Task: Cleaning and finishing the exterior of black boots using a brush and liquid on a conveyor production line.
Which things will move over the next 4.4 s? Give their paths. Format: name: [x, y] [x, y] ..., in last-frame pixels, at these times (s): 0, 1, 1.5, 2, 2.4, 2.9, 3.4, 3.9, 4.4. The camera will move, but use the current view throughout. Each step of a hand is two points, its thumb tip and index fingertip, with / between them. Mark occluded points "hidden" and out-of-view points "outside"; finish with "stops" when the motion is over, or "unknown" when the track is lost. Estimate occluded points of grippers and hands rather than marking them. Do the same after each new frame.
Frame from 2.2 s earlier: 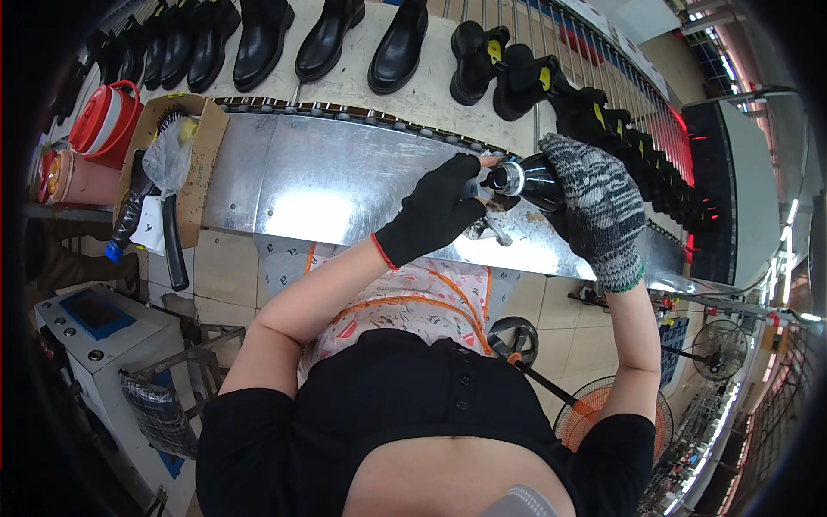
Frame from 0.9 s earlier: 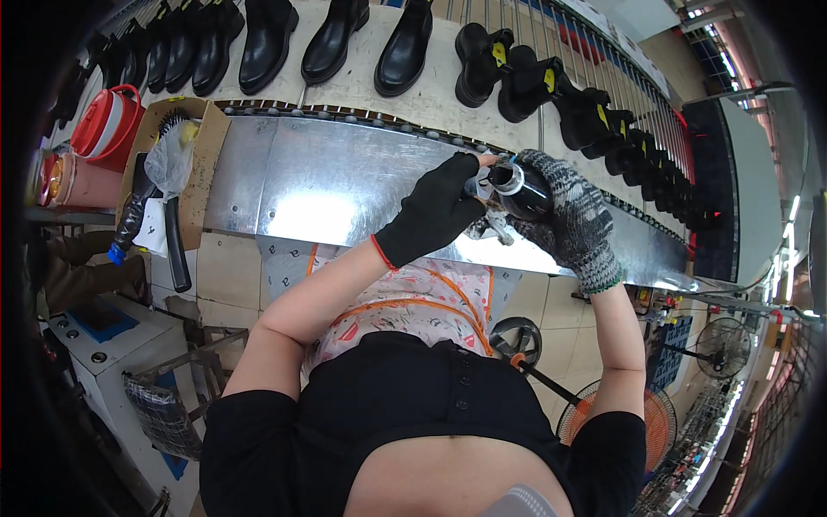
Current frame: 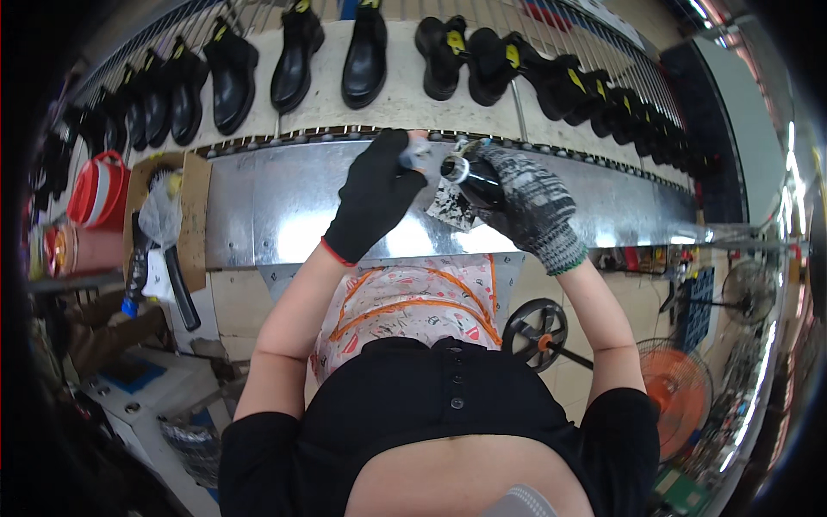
plastic bottle of black liquid: [481, 182] [519, 239] [578, 183] [582, 192] stops
syringe barrel with needle tip: [419, 156] [417, 197] [335, 201] [388, 189] [423, 185] [432, 182] [434, 187] [439, 184] [455, 188]
white syringe plunger: [489, 217] [489, 217] [489, 217] [489, 217] [491, 218] [524, 217] [510, 206] [481, 193] [483, 185]
left hand: [423, 167]/[427, 138] [450, 216]/[476, 191] [368, 209]/[378, 189] [403, 203]/[411, 186] [432, 195]/[435, 182] [436, 192]/[429, 178] [436, 198]/[430, 190] [439, 200]/[430, 184] [460, 205]/[451, 186]
right hand: [477, 198]/[487, 151] [475, 265]/[475, 202] [572, 175]/[595, 171] [559, 223]/[577, 209] [500, 227]/[509, 202] [520, 225]/[536, 202] [517, 211]/[521, 198] [503, 201]/[503, 178] [504, 200]/[498, 170]

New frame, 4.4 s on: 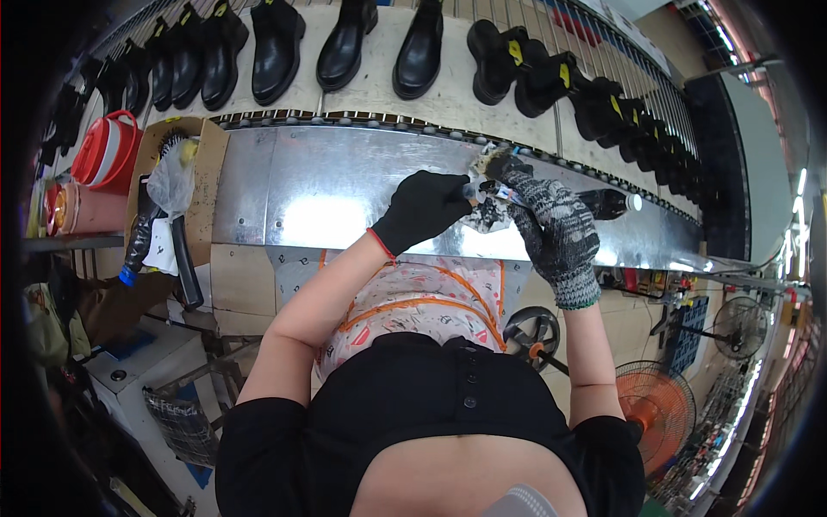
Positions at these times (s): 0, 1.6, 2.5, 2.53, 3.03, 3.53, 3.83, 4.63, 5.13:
syringe barrel with needle tip: [470, 191] [531, 225] [535, 221] [536, 221] [514, 223] [502, 224] [521, 219] [482, 169] [474, 172]
white syringe plunger: [507, 195] hidden hidden hidden hidden hidden hidden [554, 226] [556, 225]
black ankle boot with yellow insole: [419, 52] [429, 32] [385, 134] [383, 143] [370, 188] [362, 194] [333, 197] [406, 175] [412, 180]
left hand: [473, 209]/[466, 189] [444, 71]/[409, 47] [407, 140]/[377, 125] [403, 155]/[373, 140] [398, 93]/[408, 104] [378, 90]/[398, 118] [301, 142]/[366, 152] [269, 191]/[366, 185] [273, 193]/[371, 195]
right hand: [519, 210]/[517, 180] [523, 237]/[515, 238] [520, 229]/[520, 231] [520, 229]/[520, 230] [500, 233]/[516, 217] [500, 242]/[515, 220] [510, 235]/[532, 215] [529, 241]/[506, 199] [526, 246]/[498, 200]

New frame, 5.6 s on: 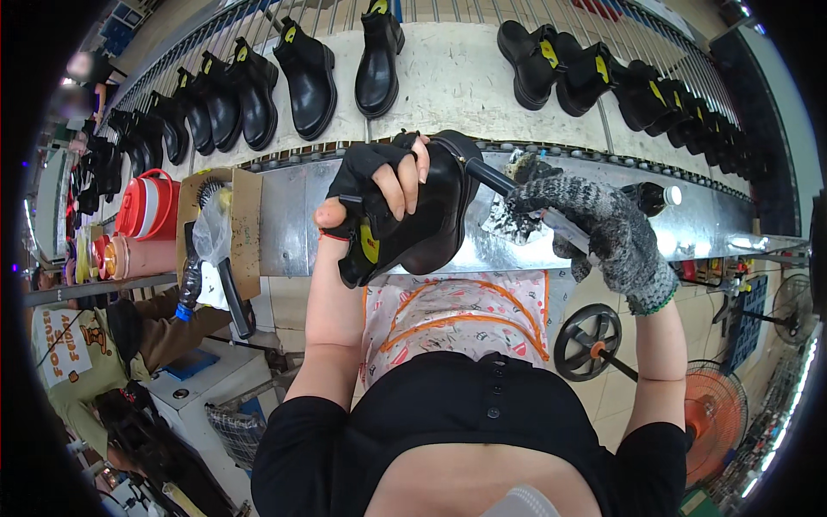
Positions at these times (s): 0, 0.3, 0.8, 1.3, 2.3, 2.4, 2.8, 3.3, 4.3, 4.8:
syringe barrel with needle tip: [494, 178] [460, 175] [430, 190] [442, 212] [477, 223] [485, 217] [497, 201] [496, 201] [483, 222] [475, 239]
white syringe plunger: [563, 227] [519, 226] [485, 234] [489, 245] [518, 255] [526, 250] [527, 236] [522, 236] [504, 266] [512, 278]
black ankle boot with yellow insole: [421, 209] [388, 197] [364, 184] [361, 182] [384, 178] [386, 177] [396, 192] [417, 211] [435, 220] [425, 226]
left hand: [294, 227]/[391, 215] [268, 195]/[358, 186] [248, 167]/[317, 160] [252, 146]/[306, 139] [309, 119]/[310, 115] [317, 126]/[304, 120] [360, 171]/[312, 166] [402, 224]/[349, 213] [422, 256]/[383, 237] [402, 277]/[378, 246]
right hand: [599, 221]/[529, 200] [528, 218]/[490, 203] [474, 229]/[455, 201] [482, 235]/[459, 226] [554, 212]/[498, 226] [561, 208]/[505, 219] [562, 201]/[514, 206] [527, 216]/[511, 209] [505, 261]/[490, 235] [524, 252]/[495, 245]

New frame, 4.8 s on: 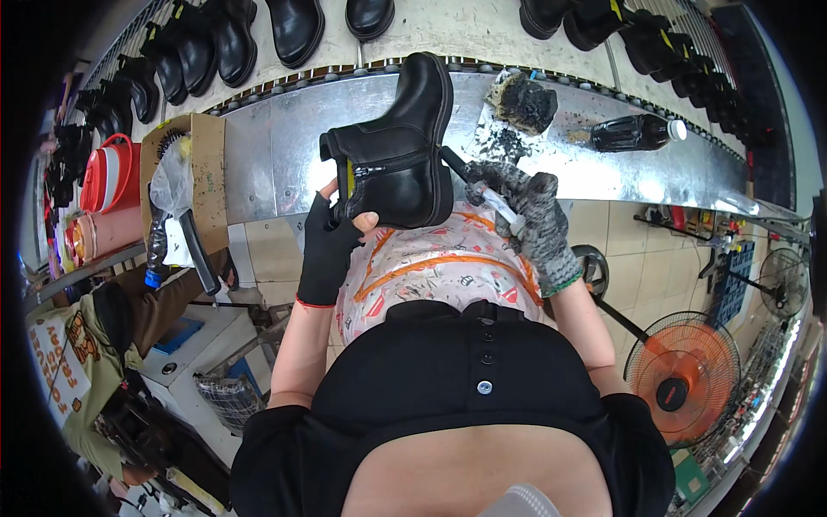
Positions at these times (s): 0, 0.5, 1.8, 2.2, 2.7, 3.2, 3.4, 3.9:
syringe barrel with needle tip: [459, 165] [480, 191] [567, 136] [531, 160] [500, 180] [547, 150] [522, 165] hidden
white syringe plunger: [503, 209] [531, 225] [554, 200] [555, 232] [570, 231] [586, 231] [528, 212] hidden
black ankle boot with yellow insole: [401, 153] [408, 151] hidden [404, 120] [406, 121] [399, 118] [389, 136] [361, 122]
left hand: [375, 212]/[348, 179] [395, 216]/[373, 184] unknown
right hand: [517, 180]/[481, 173] [536, 196]/[502, 188] [562, 170]/[568, 148] [542, 245]/[547, 188] [528, 259]/[513, 218] [580, 208]/[572, 182] [527, 181]/[528, 172] [496, 173]/[494, 155]

